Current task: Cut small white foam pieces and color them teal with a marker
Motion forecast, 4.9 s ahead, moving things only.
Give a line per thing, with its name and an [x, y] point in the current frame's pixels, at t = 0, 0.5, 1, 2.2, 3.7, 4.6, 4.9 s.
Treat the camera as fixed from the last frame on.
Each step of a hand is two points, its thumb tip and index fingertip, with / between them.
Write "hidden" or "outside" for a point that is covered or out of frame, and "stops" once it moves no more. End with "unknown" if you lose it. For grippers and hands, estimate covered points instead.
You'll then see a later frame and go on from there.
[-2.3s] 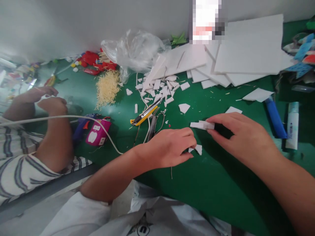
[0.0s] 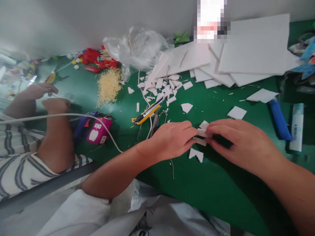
white foam rectangle: [204, 125] [204, 125] [212, 121] [205, 128] stops
white foam pentagon: [187, 108] [187, 108] [187, 108] [187, 108] [191, 108] [208, 114] [210, 116]
left hand: [194, 139]/[193, 137] [193, 140]/[191, 139] [192, 141]/[191, 140] [197, 162]/[188, 156] [189, 117]/[191, 106] [191, 126]/[207, 115] [193, 129]/[208, 120]
right hand: [210, 134]/[207, 136] [211, 132]/[208, 136] [215, 125]/[212, 123] [211, 129]/[203, 127] [213, 126]/[206, 122] [222, 122]/[215, 113] [222, 121]/[215, 113]

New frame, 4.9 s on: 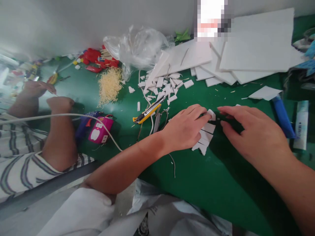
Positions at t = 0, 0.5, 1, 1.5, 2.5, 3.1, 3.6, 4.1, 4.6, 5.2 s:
thin metal ruler: [157, 122] [157, 122] [156, 124] [156, 126] [158, 98] [188, 119] [210, 190] [210, 184] stops
white marker with teal end: [301, 127] [301, 127] [301, 127] [301, 127] [301, 127] [301, 127] [286, 116] [272, 105] [212, 139] [205, 140]
translucent teal marker cap: [303, 106] [303, 106] [303, 106] [303, 106] [303, 106] hidden hidden [242, 91] [196, 138] [195, 140]
left hand: [195, 128]/[210, 119] [198, 127]/[207, 123] [179, 112]/[180, 108] [151, 137]/[145, 141] [144, 121]/[142, 104] [178, 122]/[181, 116] [194, 180]/[193, 176] [197, 144]/[193, 144] [200, 144]/[199, 134] [201, 142]/[200, 146]
right hand: [224, 120]/[216, 111] [222, 119]/[215, 113] [219, 121]/[216, 113] [220, 121]/[216, 113] [221, 126]/[216, 117] unknown

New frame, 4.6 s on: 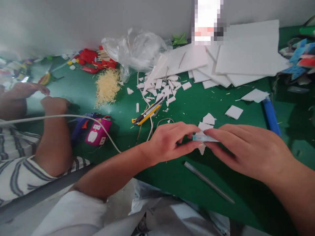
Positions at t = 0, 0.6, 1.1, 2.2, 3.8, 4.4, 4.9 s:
notched foam piece: [201, 149] [201, 149] [201, 149] [199, 147] [193, 137] stops
white foam pentagon: [209, 119] [209, 119] [209, 119] [208, 120] [217, 107] stops
white marker with teal end: [211, 138] [205, 139] [206, 139] [235, 131] hidden [234, 139] [236, 139]
translucent teal marker cap: [196, 138] [195, 139] [192, 139] [172, 122] stops
left hand: [201, 143]/[199, 134] [201, 141]/[200, 145] [199, 143]/[197, 150] [194, 149]/[191, 143] [189, 144]/[189, 132] [190, 138]/[188, 132] [190, 138]/[189, 132]
right hand: [208, 142]/[205, 140] [202, 142]/[207, 142] [200, 141]/[214, 145] [213, 135]/[216, 121] unknown

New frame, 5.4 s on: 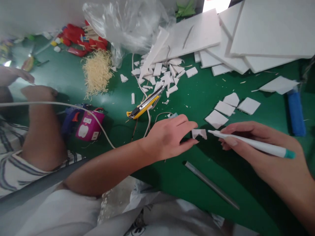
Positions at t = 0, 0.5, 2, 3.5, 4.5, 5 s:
white marker with teal end: [253, 144] [255, 144] [249, 143] [249, 143] [251, 151] [247, 146]
right hand: [224, 135]/[224, 134] [228, 130]/[227, 138] [224, 134]/[224, 137] [226, 134]/[225, 139] [222, 138]/[223, 144] [223, 137]/[222, 140]

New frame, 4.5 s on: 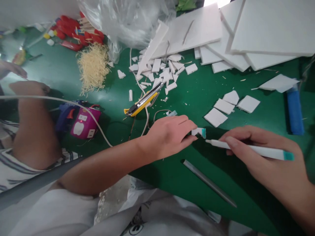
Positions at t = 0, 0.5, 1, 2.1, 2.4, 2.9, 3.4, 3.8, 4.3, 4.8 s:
white marker with teal end: [251, 149] [247, 145] [246, 142] [245, 143] [248, 146] [248, 145] [245, 147] [244, 142] [244, 147] [245, 146]

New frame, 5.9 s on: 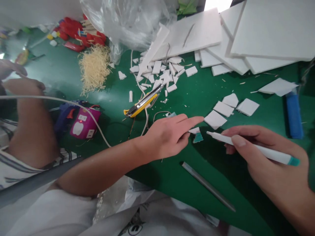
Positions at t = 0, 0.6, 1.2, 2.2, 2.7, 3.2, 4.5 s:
notched foam piece: [196, 134] [200, 125] [199, 127] [199, 130] stops
white marker with teal end: [254, 148] [254, 147] [253, 148] [244, 148] [245, 148] [243, 143] [245, 142]
left hand: [186, 131]/[199, 124] [186, 135]/[194, 125] stops
right hand: [228, 134]/[223, 138] [229, 133]/[224, 136] [229, 134]/[224, 136] [218, 138]/[218, 139] [221, 137]/[220, 139] [220, 136]/[219, 137] [225, 134]/[221, 134]

